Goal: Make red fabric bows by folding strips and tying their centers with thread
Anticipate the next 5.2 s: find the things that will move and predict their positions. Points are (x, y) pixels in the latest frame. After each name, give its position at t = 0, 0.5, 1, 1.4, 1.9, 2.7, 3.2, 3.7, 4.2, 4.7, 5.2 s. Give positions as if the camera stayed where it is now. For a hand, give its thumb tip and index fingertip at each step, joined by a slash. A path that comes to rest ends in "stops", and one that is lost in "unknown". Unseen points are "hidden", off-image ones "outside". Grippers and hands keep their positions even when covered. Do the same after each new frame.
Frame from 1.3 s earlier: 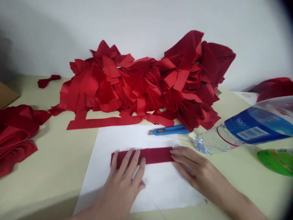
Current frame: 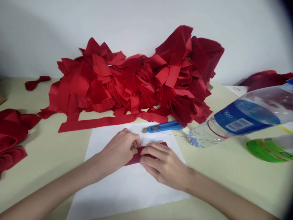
left hand: (133, 146)/(138, 149) (134, 148)/(137, 150) (135, 144)/(139, 152) (133, 143)/(140, 152) (134, 146)/(135, 152) (138, 147)/(139, 155) (137, 172)/(141, 166) (134, 163)/(134, 175) (132, 155)/(131, 170) (128, 152)/(131, 159) (127, 153)/(128, 159)
right hand: (145, 161)/(142, 164) (144, 149)/(140, 153) (143, 160)/(143, 159) (142, 163)/(142, 165) (142, 166)/(141, 167) (143, 148)/(143, 154) (164, 151)/(161, 150) (142, 168)/(144, 170) (144, 155)/(142, 160) (144, 151)/(144, 157) (146, 149)/(143, 153)

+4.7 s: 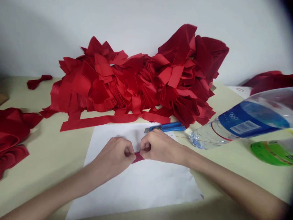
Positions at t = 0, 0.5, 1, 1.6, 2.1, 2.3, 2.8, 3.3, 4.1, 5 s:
red fabric strip: (138, 157) (138, 157) (138, 158) (137, 156) (138, 155) (138, 155) (138, 157) (144, 161) (139, 155) (139, 155)
left hand: (130, 153)/(132, 160) (128, 153)/(129, 160) (131, 152)/(131, 159) (128, 163)/(134, 163) (128, 165)/(134, 162) (131, 163)/(135, 165) (134, 156)/(135, 159) (141, 155)/(141, 161) (136, 147)/(130, 158) (131, 162)/(132, 163)
right hand: (146, 152)/(146, 158) (148, 150)/(144, 154) (140, 148)/(141, 158) (143, 158)/(144, 160) (145, 162)/(145, 161) (142, 160)/(144, 160) (140, 155)/(143, 156) (148, 157)/(147, 160) (141, 151)/(143, 151) (144, 163)/(145, 162)

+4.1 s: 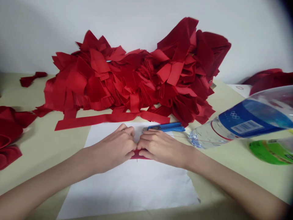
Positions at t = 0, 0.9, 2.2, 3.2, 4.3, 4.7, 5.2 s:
red fabric strip: (137, 155) (137, 155) (140, 155) (139, 153) (138, 154) (141, 153) (132, 149)
left hand: (133, 147)/(127, 158) (128, 163)/(130, 163) (138, 153)/(136, 159) (129, 162)/(136, 156) (137, 151)/(137, 159) (136, 151)/(137, 158) (132, 146)/(131, 152)
right hand: (139, 151)/(141, 150) (141, 164)/(142, 162) (141, 155)/(143, 155) (171, 144)/(166, 144) (142, 153)/(140, 156) (149, 147)/(147, 148) (170, 139)/(169, 143)

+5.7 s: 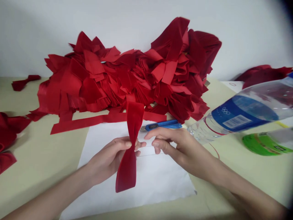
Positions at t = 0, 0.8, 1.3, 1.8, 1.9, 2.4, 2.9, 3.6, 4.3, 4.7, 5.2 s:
red fabric strip: (132, 147) (134, 150) (133, 148) (118, 131) (119, 131) (119, 132) (120, 134) (122, 135) (127, 137) (130, 141) (132, 142)
thin red thread: (158, 145) (210, 147) (168, 155) (130, 129) (132, 128) (131, 129) (139, 132) (147, 135) (138, 142) (132, 143) (134, 146)
clear plastic bottle with blue label: (237, 114) (237, 114) (237, 114) (228, 118) (228, 118) (233, 118) stops
left hand: (134, 144)/(133, 151) (135, 149)/(138, 153) (136, 145)/(139, 150) (122, 128)/(121, 134) (122, 128)/(123, 133) (123, 129)/(123, 135) (123, 131)/(124, 135) (125, 134)/(126, 138) (130, 135)/(133, 140) (133, 139)/(130, 146) (134, 141)/(131, 150)
right hand: (154, 140)/(145, 141) (205, 165)/(201, 164) (170, 155)/(169, 160) (133, 129)/(132, 129) (134, 128)/(138, 125) (131, 128)/(133, 130) (144, 108)/(135, 117) (152, 132)/(157, 136) (137, 137)/(142, 149) (132, 140)/(136, 147) (134, 141)/(139, 147)

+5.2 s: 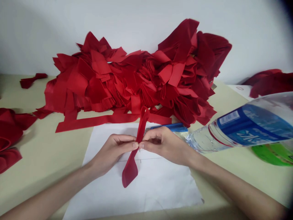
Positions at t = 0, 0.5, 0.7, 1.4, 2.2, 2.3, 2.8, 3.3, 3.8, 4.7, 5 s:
red fabric strip: (138, 145) (139, 147) (139, 147) (137, 147) (142, 177) (145, 196) (138, 176) (144, 175) (149, 189) (145, 157) (139, 148)
thin red thread: (140, 149) (141, 148) (142, 148) (141, 146) hidden hidden hidden hidden (156, 172) (148, 158) (151, 151)
clear plastic bottle with blue label: (247, 124) (247, 124) (247, 124) (247, 124) (247, 124) (247, 124) (252, 128) (254, 127) (252, 129) (255, 130) (256, 129)
left hand: (140, 144)/(137, 153) (141, 149)/(142, 146) (141, 149)/(141, 146) (138, 143)/(138, 148) (143, 179)/(149, 180) (145, 196)/(153, 198) (140, 173)/(139, 176) (149, 175)/(154, 178) (154, 187)/(149, 190) (144, 158)/(142, 165) (142, 148)/(142, 154)
right hand: (140, 144)/(145, 150) (144, 146)/(145, 152) (145, 147)/(145, 152) (142, 146)/(143, 153) (152, 168)/(148, 166) (153, 173)/(153, 173) (147, 172)/(151, 183) (154, 175)/(154, 177) (149, 147)/(150, 159) (148, 150)/(149, 156) (156, 134)/(160, 130)

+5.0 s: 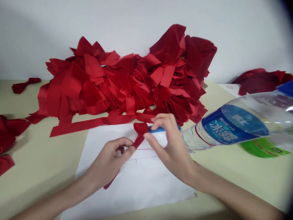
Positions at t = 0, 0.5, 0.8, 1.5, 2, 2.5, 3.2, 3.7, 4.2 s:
red fabric strip: (133, 147) (130, 145) (135, 167) (146, 206) (134, 159) (139, 181) (137, 157) (136, 189) (140, 156)
thin red thread: (143, 149) (135, 149) (138, 158) (146, 185) hidden hidden (143, 158) (145, 157) (147, 155)
clear plastic bottle with blue label: (232, 124) (232, 124) (232, 124) (232, 126) (230, 126) (230, 125) (228, 126) (227, 130) (228, 130)
left hand: (135, 147)/(136, 153) (133, 140)/(132, 147) (138, 161)/(144, 166) (145, 210)/(144, 205) (137, 156)/(135, 162) (142, 180)/(148, 183) (139, 152)/(139, 160) (144, 183)/(143, 189) (142, 149)/(143, 153)
right hand: (148, 133)/(151, 129) (140, 147)/(137, 153) (145, 157)/(140, 169) (150, 181)/(148, 182) (145, 163)/(145, 170) (148, 169)/(149, 175) (148, 157)/(148, 168) (147, 175)/(149, 185) (149, 154)/(147, 163)

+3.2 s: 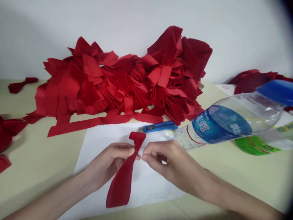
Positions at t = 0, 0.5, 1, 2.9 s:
red fabric strip: (135, 155) (134, 187) (138, 154) (139, 154)
thin red thread: (141, 156) (142, 155) (144, 153) (144, 147)
clear plastic bottle with blue label: (221, 123) (221, 128) (221, 128) (224, 132)
left hand: (137, 150)/(136, 158) (142, 180)/(141, 186) (140, 147)/(141, 151) (141, 151)/(143, 158)
right hand: (146, 155)/(146, 166) (145, 173)/(146, 182) (147, 152)/(145, 160) (143, 145)/(145, 153)

